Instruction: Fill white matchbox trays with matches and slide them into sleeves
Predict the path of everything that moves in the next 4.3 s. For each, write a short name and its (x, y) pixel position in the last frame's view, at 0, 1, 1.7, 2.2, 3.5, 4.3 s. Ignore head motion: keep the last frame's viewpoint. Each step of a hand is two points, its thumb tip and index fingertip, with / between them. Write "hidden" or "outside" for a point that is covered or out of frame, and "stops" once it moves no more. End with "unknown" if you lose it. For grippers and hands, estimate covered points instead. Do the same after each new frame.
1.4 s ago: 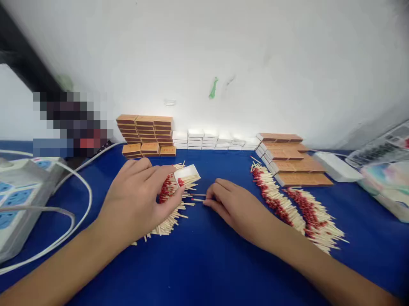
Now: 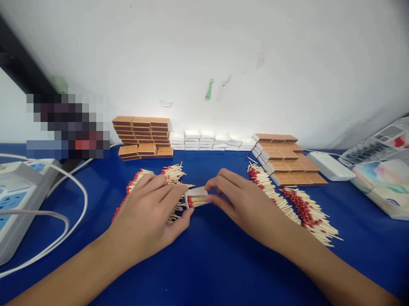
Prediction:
white matchbox tray: (197, 198) (205, 212) (205, 213) (206, 215) (199, 201) (199, 201)
small bunch of red-tipped matches: hidden hidden (253, 160) (254, 157) (202, 198) hidden
left hand: (188, 202)/(190, 192) (196, 215)/(197, 208) (196, 217)/(197, 208) (197, 218)/(199, 208) (189, 205)/(190, 199) (189, 205)/(189, 197)
right hand: (206, 195)/(206, 193) (245, 162)/(254, 169) (258, 147)/(253, 148) (254, 152)/(256, 156) (208, 192)/(207, 196) (252, 160)/(249, 165)

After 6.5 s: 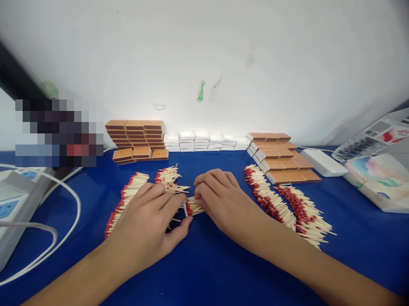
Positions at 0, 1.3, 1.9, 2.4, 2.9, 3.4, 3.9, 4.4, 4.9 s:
white matchbox tray: (195, 207) (199, 214) (200, 214) (200, 214) (200, 215) (194, 202) (193, 204) stops
small bunch of red-tipped matches: hidden (253, 165) (246, 166) (245, 165) (245, 163) (229, 163) (194, 201) hidden hidden
left hand: (186, 210)/(188, 204) (190, 217)/(191, 208) (189, 219)/(191, 209) (190, 219)/(192, 209) (190, 219)/(193, 209) (184, 206)/(184, 198) (186, 207)/(183, 204) (186, 209)/(185, 203) (186, 212)/(186, 207)
right hand: (198, 195)/(197, 198) (255, 160)/(254, 164) (249, 163)/(253, 168) (247, 161)/(250, 165) (249, 159)/(250, 164) (234, 162)/(233, 165) (199, 199)/(193, 194) (204, 204)/(206, 204) (202, 205)/(205, 210)

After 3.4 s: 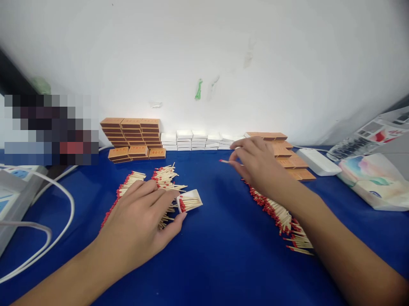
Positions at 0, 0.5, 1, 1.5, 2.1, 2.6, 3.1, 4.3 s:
white matchbox tray: (190, 201) (189, 202) (189, 203) (191, 205) (193, 205) (196, 211) (194, 210) (190, 203)
small bunch of red-tipped matches: (226, 162) (190, 200) hidden hidden hidden hidden hidden hidden
small bunch of red-tipped matches: hidden hidden hidden hidden hidden (241, 165) (239, 163) (191, 200)
left hand: (179, 205)/(180, 197) (182, 206)/(179, 203) (182, 208)/(181, 202) (182, 210)/(182, 206) (182, 211)/(184, 203) (185, 216)/(186, 206) (184, 215)/(186, 206) (181, 208)/(180, 206)
right hand: (230, 160)/(230, 164) (195, 198)/(190, 193) (200, 202)/(202, 203) (198, 203)/(201, 208) (210, 188)/(211, 192) (244, 162)/(247, 168) (242, 161)/(245, 166) (193, 197)/(194, 200)

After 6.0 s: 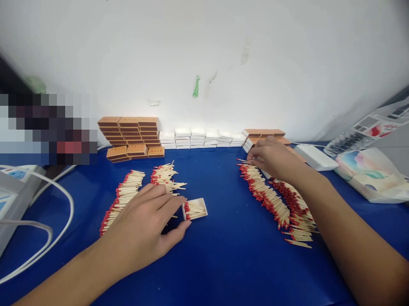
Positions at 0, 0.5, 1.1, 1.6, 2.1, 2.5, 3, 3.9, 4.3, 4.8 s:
small bunch of red-tipped matches: (243, 161) (243, 162) (244, 161) (243, 162) (215, 172) (192, 201) hidden hidden hidden hidden
small bunch of red-tipped matches: hidden hidden hidden hidden hidden hidden hidden (243, 158) (211, 187) (212, 188)
right hand: (249, 160)/(251, 164) (248, 160)/(252, 164) (248, 160)/(252, 164) (246, 160)/(248, 163) (221, 171)/(222, 176) (201, 199)/(203, 204) (246, 158)/(247, 164) (250, 159)/(254, 166) (221, 182)/(225, 189) (220, 189)/(226, 196)

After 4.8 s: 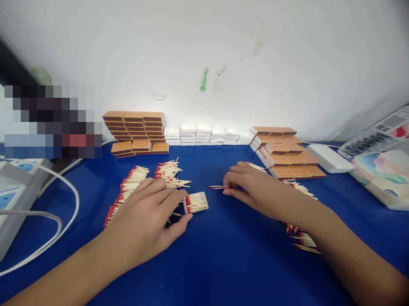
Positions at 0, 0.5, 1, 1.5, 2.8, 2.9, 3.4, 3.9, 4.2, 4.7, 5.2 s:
small bunch of red-tipped matches: (217, 187) (215, 189) (214, 188) (196, 202) hidden hidden hidden hidden hidden hidden hidden
right hand: (225, 188)/(231, 195) (224, 188)/(228, 194) (221, 184)/(223, 191) (204, 200)/(204, 205) (252, 162)/(256, 166) (253, 162)/(256, 166) (259, 163)/(263, 167) (256, 161)/(259, 165) (260, 163)/(265, 167) (257, 157)/(260, 162) (257, 158)/(259, 165)

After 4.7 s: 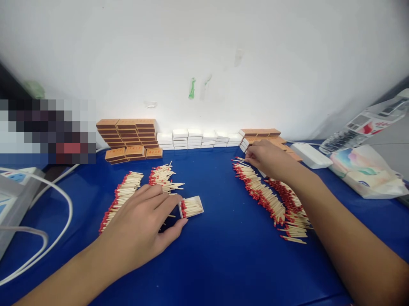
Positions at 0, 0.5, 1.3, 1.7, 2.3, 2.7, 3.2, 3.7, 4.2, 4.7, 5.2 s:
small bunch of red-tipped matches: (241, 159) (241, 160) (191, 200) (191, 202) hidden hidden hidden hidden hidden hidden hidden
small bunch of red-tipped matches: hidden hidden hidden hidden hidden hidden hidden hidden (221, 172) (190, 201) (191, 202)
right hand: (246, 158)/(250, 162) (247, 159)/(249, 165) (202, 195)/(201, 200) (198, 200)/(201, 204) (250, 160)/(253, 165) (248, 163)/(251, 169) (252, 164)/(255, 168) (253, 166)/(255, 169) (224, 173)/(226, 175) (197, 198)/(197, 204) (198, 200)/(198, 203)

